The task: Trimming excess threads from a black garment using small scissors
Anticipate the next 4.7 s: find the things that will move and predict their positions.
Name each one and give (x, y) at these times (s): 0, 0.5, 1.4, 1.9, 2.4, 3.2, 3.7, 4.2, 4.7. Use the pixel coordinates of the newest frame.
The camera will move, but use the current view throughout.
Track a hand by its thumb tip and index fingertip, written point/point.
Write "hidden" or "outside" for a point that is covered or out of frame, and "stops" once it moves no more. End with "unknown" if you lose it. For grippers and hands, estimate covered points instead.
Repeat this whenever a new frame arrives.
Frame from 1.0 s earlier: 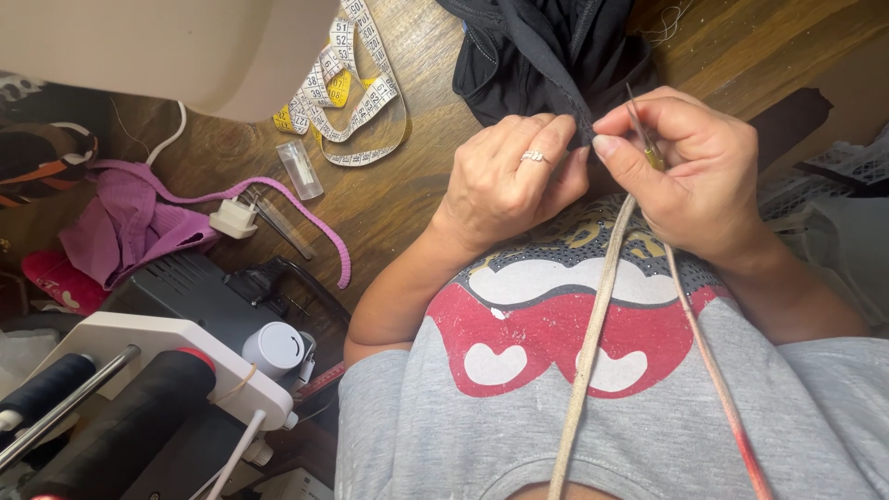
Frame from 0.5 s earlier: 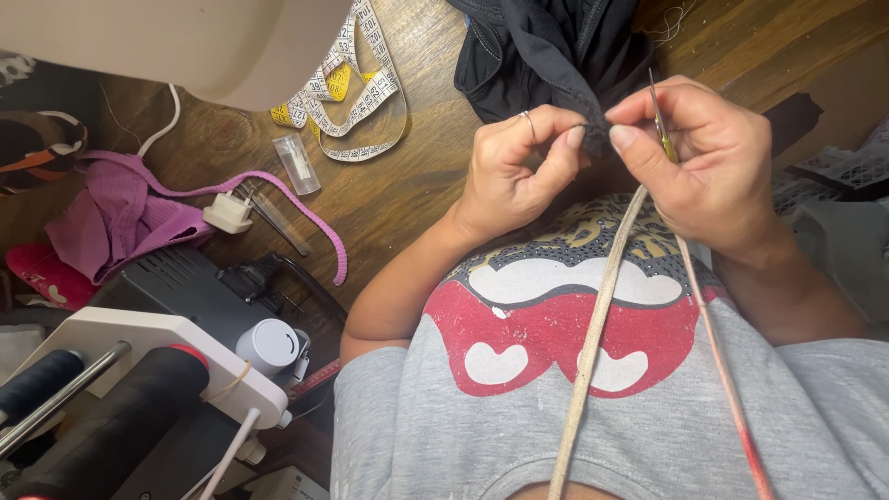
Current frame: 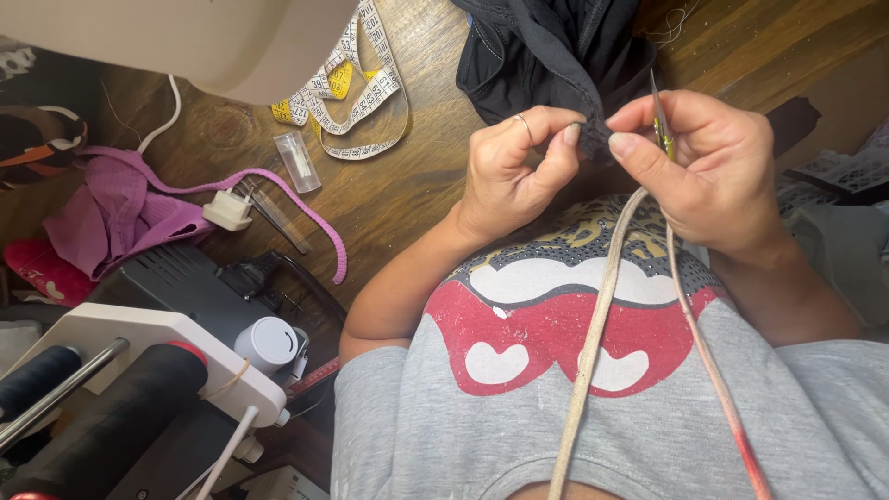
small yellow-green thread snips: (661, 131) (650, 152) (663, 129) (654, 192) (653, 184) (656, 182) (647, 182) stops
left hand: (573, 133)/(582, 129) (578, 139)/(572, 124) (585, 136)/(587, 149) (593, 133)/(602, 137) (596, 138)/(601, 124) (594, 134)/(605, 126) (596, 134)/(603, 133) stops
right hand: (617, 134)/(619, 123) (610, 136)/(614, 130) (616, 133)/(619, 127) (658, 152)/(592, 187) (647, 144)/(609, 186) (647, 140)/(619, 184) (637, 145)/(609, 183) (643, 140)/(612, 183) (645, 141)/(609, 187)

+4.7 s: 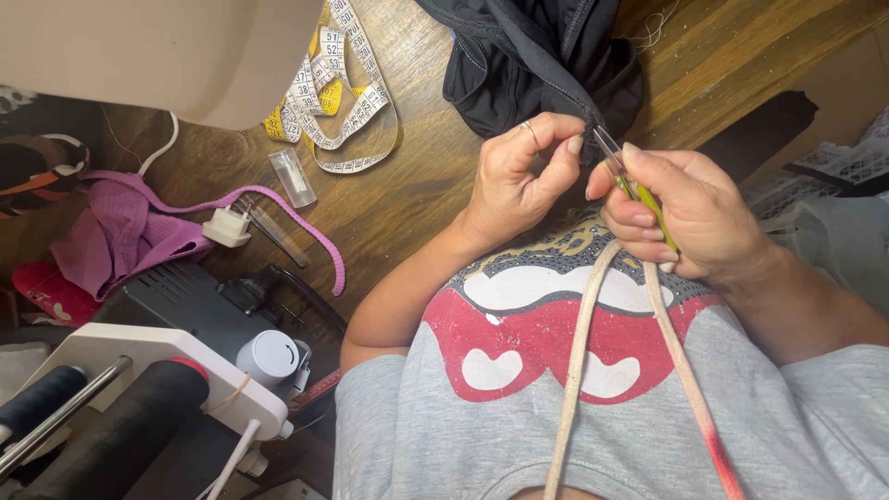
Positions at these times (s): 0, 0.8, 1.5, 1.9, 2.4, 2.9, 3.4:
black garment: (540, 67) (541, 68) (526, 42) (528, 31) (527, 35) (525, 41) (537, 50)
small yellow-green thread snips: (635, 187) (670, 139) (616, 106) (621, 109) (605, 125) (624, 123) (638, 146)
left hand: (575, 141)/(581, 138) (572, 144)/(579, 141) (542, 116)/(542, 113) (553, 123)/(523, 92) (531, 112)/(551, 123) (535, 131)/(554, 118) (573, 166)/(578, 150)
right hand: (628, 146)/(596, 192) (614, 137)/(623, 111) (571, 100)/(608, 62) (577, 101)/(612, 73) (550, 117)/(566, 103) (561, 107)/(590, 118) (587, 150)/(580, 153)

